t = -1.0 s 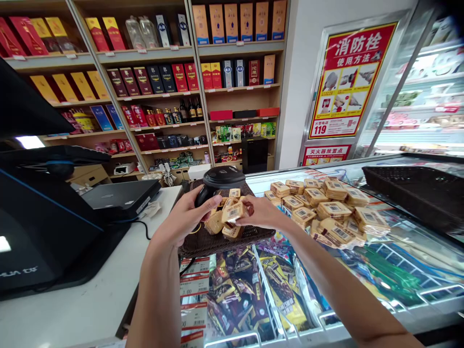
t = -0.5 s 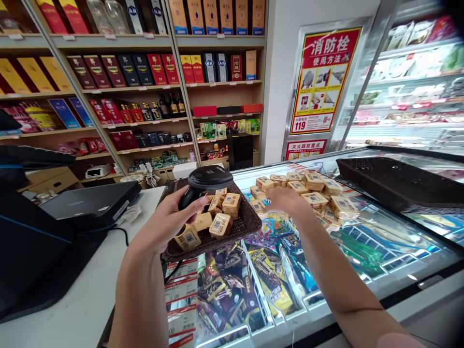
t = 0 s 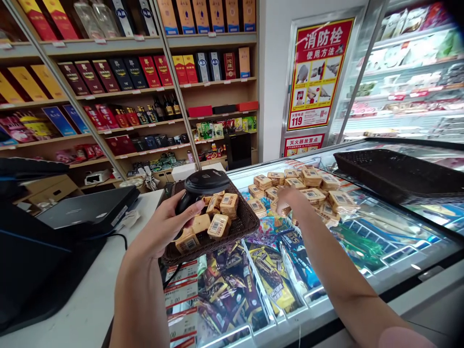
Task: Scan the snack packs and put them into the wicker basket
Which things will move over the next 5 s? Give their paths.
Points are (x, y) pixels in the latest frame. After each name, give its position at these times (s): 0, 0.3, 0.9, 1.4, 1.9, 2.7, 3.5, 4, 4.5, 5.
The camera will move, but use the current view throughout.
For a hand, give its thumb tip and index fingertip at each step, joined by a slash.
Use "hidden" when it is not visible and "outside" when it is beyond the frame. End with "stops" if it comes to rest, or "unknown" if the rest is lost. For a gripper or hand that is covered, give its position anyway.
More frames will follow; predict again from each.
black handheld barcode scanner: (202, 185) (209, 192) (215, 196) (210, 192) (209, 190) (205, 190) (186, 185) (188, 183) (196, 186) (189, 184)
tan wrapped snack pack: (282, 205) (261, 194) (250, 204) (232, 208) stops
tan wrapped snack pack: hidden hidden hidden hidden (307, 206) (294, 204) (219, 187) (219, 195) stops
tan wrapped snack pack: hidden hidden hidden hidden hidden hidden hidden hidden (307, 174) (234, 172)
left hand: (206, 204)/(202, 203) (210, 214)/(205, 214) (214, 219)/(212, 217) (213, 212)/(210, 212) (209, 211)/(199, 218) (208, 209)/(202, 212) (193, 203)/(188, 209) (196, 200)/(188, 205) (203, 205)/(191, 211) (196, 205)/(187, 208)
right hand: (284, 215)/(277, 201) (274, 204)/(256, 187) (258, 214)/(242, 193) (238, 205)/(229, 196) (292, 201)/(295, 190) (299, 215)/(298, 197) (219, 197)/(227, 184) (232, 181)/(240, 174) (298, 174)/(311, 171) (237, 181)/(240, 167)

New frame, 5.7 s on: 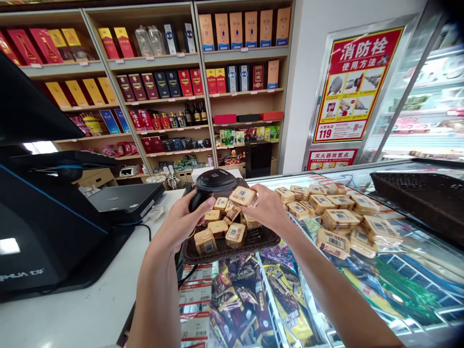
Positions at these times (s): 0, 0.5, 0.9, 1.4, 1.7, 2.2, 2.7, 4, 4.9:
black handheld barcode scanner: (213, 183) (215, 183) (224, 186) (219, 186) (217, 186) (221, 185) (216, 184) (220, 184) (222, 186)
tan wrapped snack pack: (243, 196) (234, 208) hidden hidden hidden hidden hidden hidden hidden
tan wrapped snack pack: (285, 194) (285, 194) (285, 190) (282, 188) (258, 181) (251, 186) (235, 200) hidden hidden
tan wrapped snack pack: hidden hidden hidden hidden hidden hidden hidden (289, 198) (254, 186)
left hand: (218, 200)/(208, 208) (222, 200)/(214, 206) (231, 205)/(218, 209) (223, 206)/(214, 207) (222, 206)/(212, 208) (226, 202)/(219, 206) (222, 200)/(213, 207) (226, 203)/(216, 207) (226, 202)/(220, 208)
right hand: (242, 206)/(248, 194) (235, 208)/(234, 199) (281, 192)/(286, 186) (282, 194)/(286, 187) (266, 192)/(266, 183) (259, 197)/(256, 190) (239, 204)/(236, 201) (288, 201)/(292, 188) (258, 196)/(262, 182)

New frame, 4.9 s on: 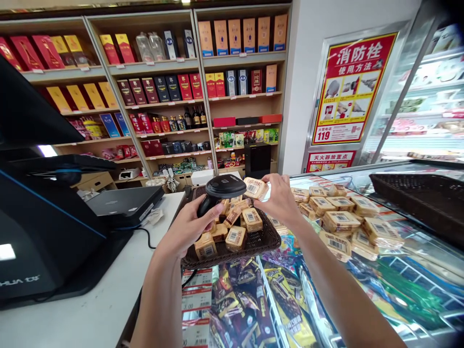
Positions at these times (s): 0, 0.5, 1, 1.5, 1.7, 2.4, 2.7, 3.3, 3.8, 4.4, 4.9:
black handheld barcode scanner: (222, 189) (222, 188) (223, 187) (215, 188) (214, 187) (216, 187) (224, 190) (231, 192) (227, 190) (213, 186) (216, 188)
tan wrapped snack pack: (254, 189) (252, 194) (263, 198) (256, 193) (254, 192) (245, 185) hidden hidden hidden hidden hidden
tan wrapped snack pack: hidden hidden hidden hidden hidden hidden hidden (285, 209) (257, 190) (224, 216) (226, 232)
left hand: (226, 205)/(220, 211) (225, 204)/(219, 209) (226, 205)/(215, 214) (219, 206)/(210, 212) (219, 206)/(211, 212) (222, 204)/(214, 210) (230, 209)/(221, 212) (237, 212)/(227, 213) (233, 210)/(225, 211) (220, 203)/(212, 209) (222, 203)/(213, 210)
right hand: (258, 198)/(262, 185) (259, 199)/(256, 191) (275, 203)/(274, 197) (262, 191)/(263, 183) (261, 196)/(263, 190) (249, 187)/(245, 182) (273, 212)/(273, 207) (288, 217)/(281, 201) (258, 200)/(256, 182) (229, 225)/(228, 216) (265, 196)/(261, 192)

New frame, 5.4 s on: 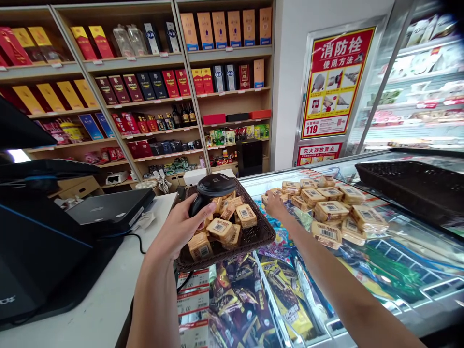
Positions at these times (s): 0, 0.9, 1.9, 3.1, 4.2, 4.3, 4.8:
tan wrapped snack pack: hidden (245, 180) (251, 230) stops
tan wrapped snack pack: hidden hidden hidden (286, 208) (234, 190) stops
left hand: (218, 205)/(213, 205) (221, 207)/(212, 212) (220, 203)/(212, 209) (222, 209)/(212, 215) (213, 204)/(204, 211) (213, 204)/(205, 210) (217, 206)/(208, 210)

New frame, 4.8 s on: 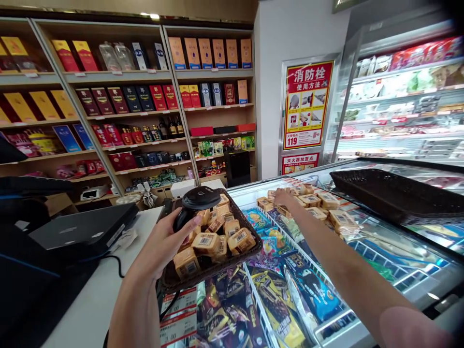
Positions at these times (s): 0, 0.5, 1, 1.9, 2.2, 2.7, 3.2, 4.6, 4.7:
black handheld barcode scanner: (197, 201) (202, 200) (195, 199) (175, 200) (184, 197) (195, 200) (206, 203) (193, 198) (194, 199)
tan wrapped snack pack: (277, 196) (243, 188) (221, 202) (173, 235) hidden hidden hidden hidden hidden
tan wrapped snack pack: hidden hidden hidden hidden hidden (279, 201) (241, 202) (224, 201) (224, 201)
left hand: (204, 219)/(195, 224) (207, 221)/(198, 225) (203, 218)/(194, 225) (181, 215)/(174, 224) (193, 218)/(182, 225) (205, 221)/(193, 224) (211, 223)/(206, 222) (200, 220)/(189, 224) (203, 221)/(191, 224)
right hand: (273, 200)/(274, 192) (246, 195)/(247, 181) (234, 205)/(230, 190) (204, 216)/(199, 210) (261, 203)/(262, 197) (272, 203)/(280, 197) (248, 209)/(248, 197) (267, 206)/(270, 202) (285, 210)/(293, 201)

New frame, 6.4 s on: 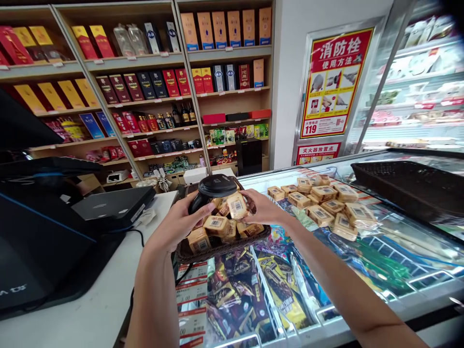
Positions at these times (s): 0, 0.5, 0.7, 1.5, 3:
black handheld barcode scanner: (214, 188) (215, 189) (217, 186) (206, 186) (202, 182)
tan wrapped snack pack: hidden hidden hidden (258, 186) (229, 202)
left hand: (217, 204)/(206, 212) (221, 205)/(211, 211) (222, 206)/(213, 207) (213, 206)/(206, 206) (209, 199)/(203, 201)
right hand: (245, 218)/(238, 194) (265, 190)/(263, 185) (302, 194)/(310, 186) (262, 195)/(269, 183) (222, 202)/(226, 197)

